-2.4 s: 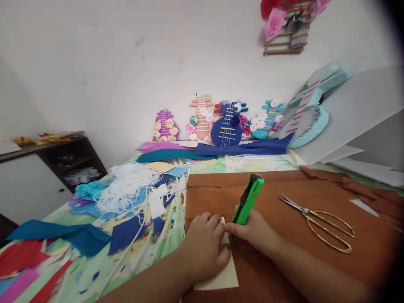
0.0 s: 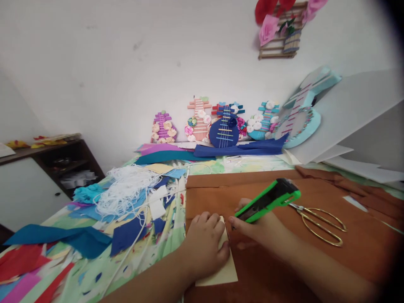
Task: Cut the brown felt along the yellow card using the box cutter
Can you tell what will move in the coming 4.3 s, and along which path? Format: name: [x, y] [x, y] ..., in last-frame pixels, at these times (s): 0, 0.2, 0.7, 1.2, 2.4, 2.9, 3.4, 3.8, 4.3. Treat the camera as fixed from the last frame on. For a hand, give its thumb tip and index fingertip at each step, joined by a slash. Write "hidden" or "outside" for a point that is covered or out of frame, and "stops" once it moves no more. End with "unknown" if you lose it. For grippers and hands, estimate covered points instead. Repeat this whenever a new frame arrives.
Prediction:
green box cutter: [265, 201] [257, 209] [257, 213] [255, 213] [252, 212] [254, 208] [249, 219] [249, 208] [260, 209]
left hand: [226, 243]/[226, 229] [226, 241]/[225, 231] [225, 242]/[225, 229] [225, 241]/[224, 235] [225, 241]/[223, 236] [225, 241]/[224, 235] [225, 244]/[224, 233] [225, 240]/[223, 235] [226, 242]/[224, 229]
right hand: [229, 217]/[239, 220] [229, 225]/[241, 231] [229, 230]/[242, 235] [226, 233]/[241, 235] [226, 237]/[242, 241] [227, 234]/[241, 238] [225, 246]/[235, 249] [226, 237]/[237, 240] [231, 234]/[246, 241]

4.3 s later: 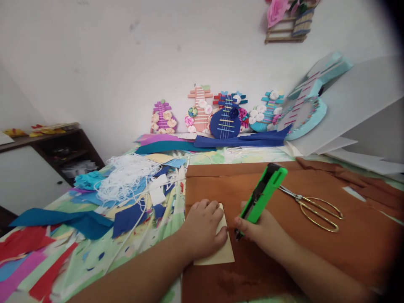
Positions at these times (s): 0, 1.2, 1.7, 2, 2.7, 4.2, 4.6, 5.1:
green box cutter: [260, 196] [243, 203] [242, 214] [248, 203] [261, 207] [255, 206] [256, 223] [251, 209]
left hand: [225, 227]/[224, 216] [225, 229]/[223, 220] [224, 229]/[222, 220] [226, 242]/[224, 217] [228, 253]/[224, 215] [228, 248]/[225, 215] [231, 254]/[225, 214] [230, 251]/[224, 214]
right hand: [230, 220]/[245, 226] [222, 237]/[227, 237] [222, 246]/[224, 246] [224, 236]/[232, 233] [227, 229]/[241, 228] [227, 236]/[230, 237] [223, 249]/[232, 249] [224, 244]/[228, 241]

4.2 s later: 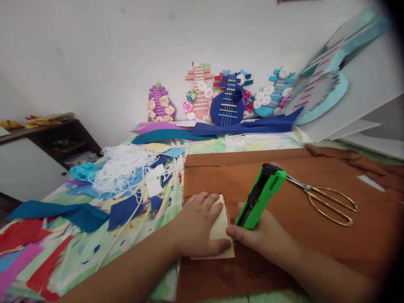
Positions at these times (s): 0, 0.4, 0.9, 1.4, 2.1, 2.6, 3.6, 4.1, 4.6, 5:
green box cutter: [259, 199] [260, 217] [254, 203] [254, 193] [270, 188] [271, 185] [312, 180] [326, 179] stops
yellow card: [219, 227] [219, 227] [219, 227] [219, 227] [208, 254] [180, 218] [161, 203] [149, 225] stops
gold-handled scissors: [319, 197] [319, 197] [319, 197] [319, 197] [319, 197] [319, 197] [319, 197] [327, 197] [341, 196] [291, 242]
left hand: [228, 242]/[225, 207] [231, 248]/[225, 205] [230, 245]/[224, 206] [228, 256]/[224, 207] [219, 302]/[221, 229] [155, 267]/[165, 261] [169, 213]/[154, 197] [226, 287]/[220, 256] outside/[312, 274] [299, 273]/[296, 295]
right hand: [226, 230]/[230, 232] [222, 245]/[232, 244] [223, 240]/[228, 235] [228, 225]/[230, 226] [242, 198]/[252, 207] [242, 196]/[251, 205] unknown

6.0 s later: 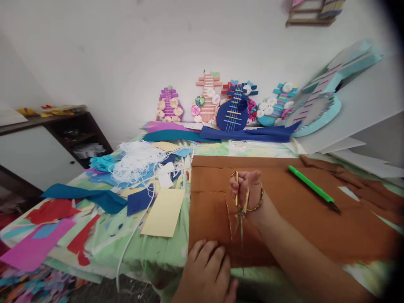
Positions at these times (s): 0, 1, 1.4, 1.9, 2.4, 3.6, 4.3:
gold-handled scissors: [241, 208] [234, 217] [232, 220] [237, 219] [244, 202] [253, 219] [223, 184]
left hand: [236, 276]/[233, 261] [230, 276]/[231, 263] [226, 269]/[230, 265] [226, 267]/[230, 269] [216, 244]/[220, 250] unknown

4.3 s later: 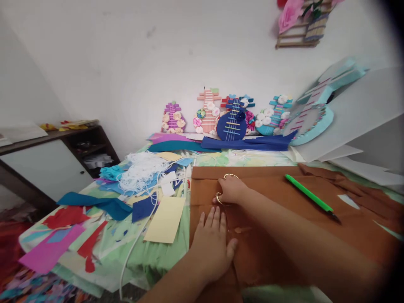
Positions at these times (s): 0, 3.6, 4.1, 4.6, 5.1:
gold-handled scissors: [222, 192] [240, 210] [251, 211] [252, 207] [249, 204]
right hand: [215, 197]/[222, 186] [232, 216]/[226, 205] [249, 216]/[268, 218] [247, 213]/[264, 214] [246, 208]/[262, 213]

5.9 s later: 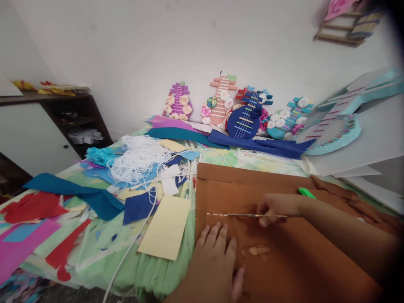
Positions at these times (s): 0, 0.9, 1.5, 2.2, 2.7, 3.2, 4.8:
gold-handled scissors: [257, 215] [260, 215] [257, 214] [254, 212] [236, 208] [238, 207] [241, 204]
left hand: [245, 269]/[236, 240] [243, 270]/[236, 241] [245, 270]/[236, 240] [245, 266]/[238, 239] [243, 265]/[234, 231] [244, 268]/[236, 232] [245, 272]/[237, 234]
right hand: [260, 227]/[271, 225] [262, 223]/[276, 221] [256, 223]/[271, 221] [241, 225]/[279, 226] [223, 226]/[256, 219] [227, 221]/[259, 213] [226, 218]/[258, 206]

